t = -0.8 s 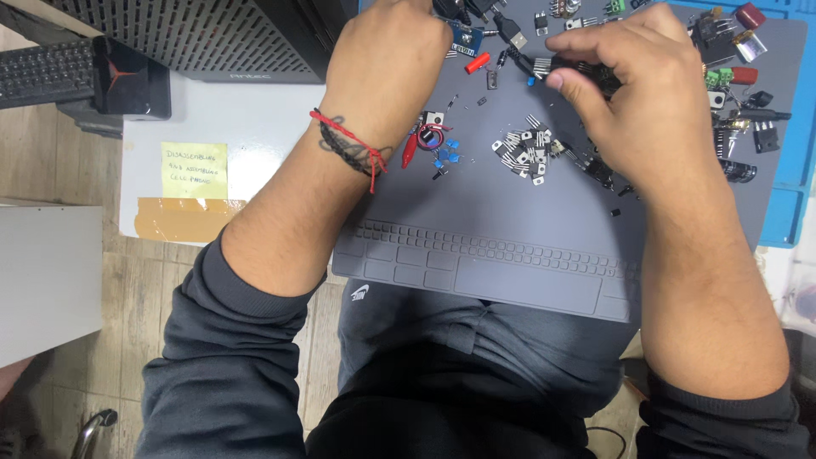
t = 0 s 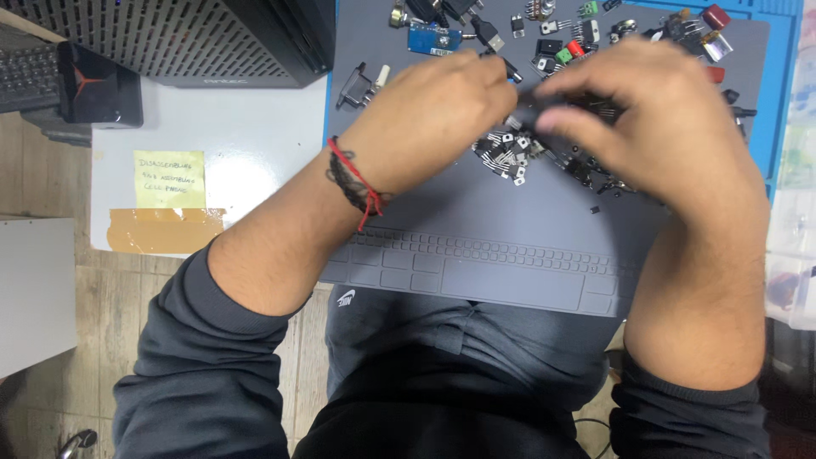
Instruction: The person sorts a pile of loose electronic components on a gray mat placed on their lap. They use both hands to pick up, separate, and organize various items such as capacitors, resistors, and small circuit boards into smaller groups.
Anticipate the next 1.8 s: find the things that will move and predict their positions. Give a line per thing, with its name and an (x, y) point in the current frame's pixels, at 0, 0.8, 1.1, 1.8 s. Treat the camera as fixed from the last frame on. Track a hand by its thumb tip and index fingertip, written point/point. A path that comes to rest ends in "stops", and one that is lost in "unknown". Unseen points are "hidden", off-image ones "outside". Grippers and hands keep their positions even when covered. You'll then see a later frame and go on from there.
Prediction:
black transistor with metal legs: (520, 112) (474, 142) (484, 140) hidden
left hand: (475, 107)/(476, 115) (469, 165)/(460, 135) (478, 162)/(470, 137) (490, 94)/(476, 64)
right hand: (539, 121)/(547, 92) (565, 72)/(564, 54) (551, 79)/(552, 51) (554, 74)/(569, 58)

